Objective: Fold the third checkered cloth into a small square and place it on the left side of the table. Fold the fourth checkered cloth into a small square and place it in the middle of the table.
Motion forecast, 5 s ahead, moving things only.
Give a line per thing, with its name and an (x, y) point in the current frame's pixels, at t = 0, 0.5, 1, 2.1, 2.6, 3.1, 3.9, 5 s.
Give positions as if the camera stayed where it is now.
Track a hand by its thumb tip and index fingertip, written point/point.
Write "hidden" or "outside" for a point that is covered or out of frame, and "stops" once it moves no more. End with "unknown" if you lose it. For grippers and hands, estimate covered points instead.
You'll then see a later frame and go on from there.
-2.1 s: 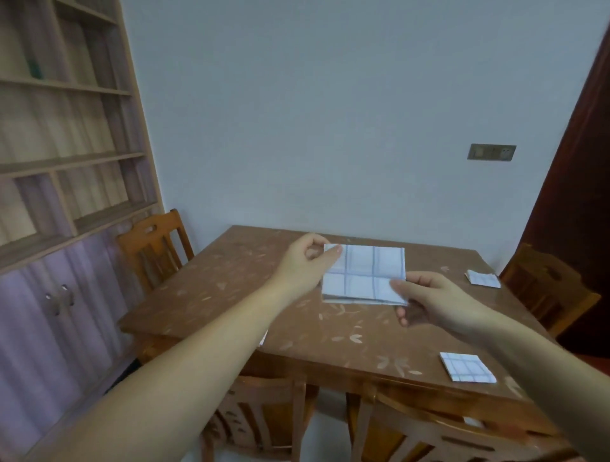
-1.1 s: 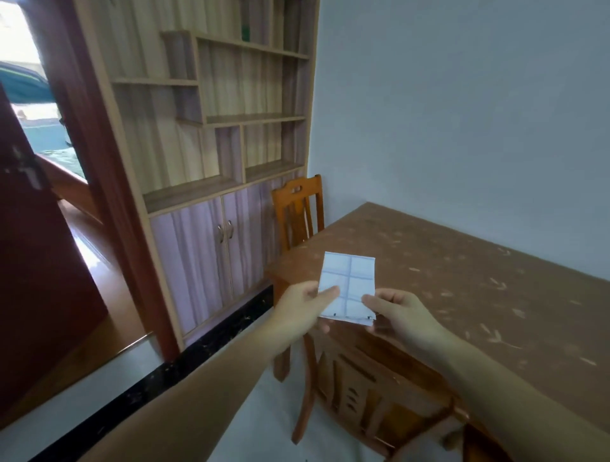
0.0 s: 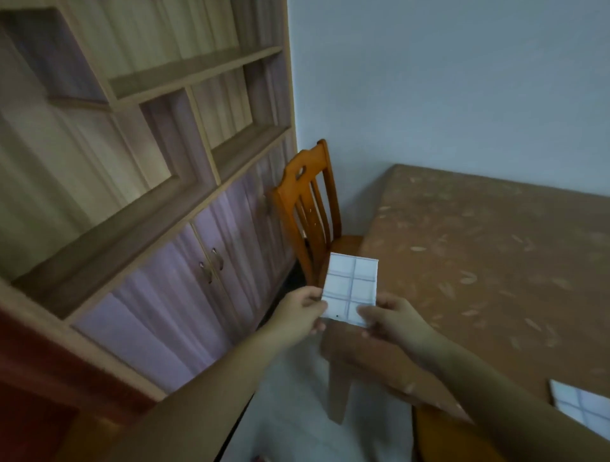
folded white checkered cloth: (350, 288) (367, 262) (390, 226) (389, 220) stops
left hand: (324, 300)/(329, 297) (344, 262)/(345, 263) (374, 235)/(375, 229) (375, 229)/(372, 223) (371, 226)/(369, 226) (370, 220)/(369, 215) (410, 250)/(410, 235) (593, 453)/(570, 413)
right hand: (360, 309)/(353, 305) (375, 281)/(373, 282) (403, 238)/(400, 239) (391, 228)/(399, 222) (388, 227)/(394, 219) (387, 225)/(398, 214) (486, 290)/(510, 284) outside

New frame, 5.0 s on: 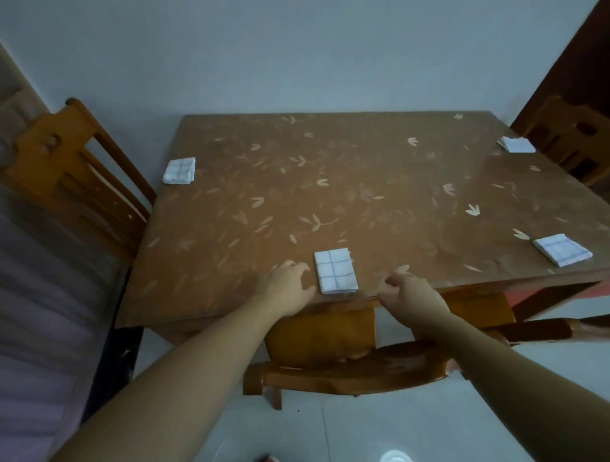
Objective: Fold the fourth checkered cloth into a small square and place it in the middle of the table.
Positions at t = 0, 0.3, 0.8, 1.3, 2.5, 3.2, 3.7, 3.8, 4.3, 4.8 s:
left hand: (317, 284)/(309, 266) (323, 277)/(317, 264) (318, 267)/(323, 252) (313, 282)/(309, 275) (309, 297)/(311, 293) (309, 295)/(311, 292) (323, 269)/(312, 267) (333, 261)/(320, 256) (503, 282)/(477, 262) outside
right hand: (373, 291)/(384, 280) (360, 279)/(367, 285) (358, 282)/(353, 279) (343, 291)/(354, 284) (355, 291)/(351, 292) (353, 291)/(350, 291) (372, 262)/(375, 260) (386, 256)/(388, 251) (592, 296)/(586, 286) outside

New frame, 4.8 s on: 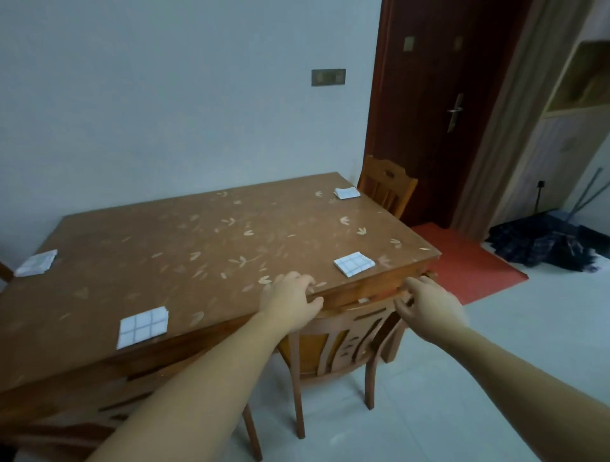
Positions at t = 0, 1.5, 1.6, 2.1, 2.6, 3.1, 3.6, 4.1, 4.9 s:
folded white checkered cloth: (354, 264) (354, 261) (353, 262) (336, 268) (329, 273) stops
left hand: (324, 293)/(316, 283) (346, 270)/(339, 274) (346, 269)/(341, 273) (325, 276)/(321, 273) (319, 283)/(315, 275) (321, 285)/(315, 279) (323, 278)/(315, 270) (345, 242)/(338, 233) (473, 213)/(457, 203)
right hand: (393, 293)/(397, 291) (367, 263)/(367, 259) (367, 262)/(366, 260) (356, 272)/(350, 270) (349, 276)/(345, 276) (350, 277)/(347, 278) (348, 272)/(347, 269) (395, 233)/(396, 219) (525, 198)/(517, 186)

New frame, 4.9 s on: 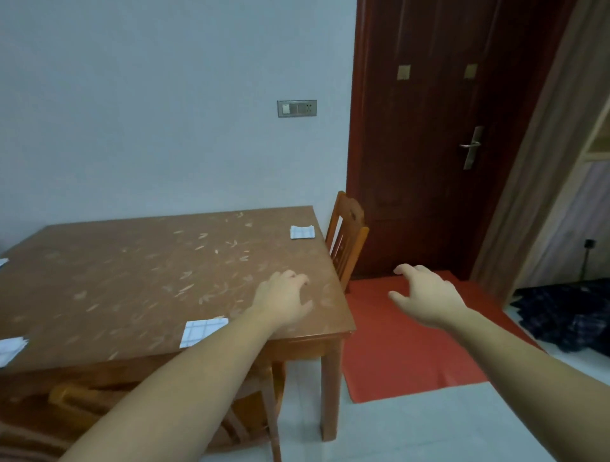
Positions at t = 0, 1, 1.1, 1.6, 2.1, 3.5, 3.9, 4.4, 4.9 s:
left hand: (313, 299)/(310, 280) (363, 211)/(353, 212) (367, 209)/(356, 210) (350, 206)/(340, 207) (327, 211)/(317, 215) (312, 234)/(308, 237) (315, 238)/(310, 239) (318, 239)/(313, 241) (314, 233)/(312, 236)
right hand: (389, 289)/(394, 269) (388, 201)/(383, 195) (391, 198)/(385, 193) (362, 190)/(354, 187) (329, 197)/(321, 197) (310, 228)/(305, 230) (313, 230)/(308, 232) stops

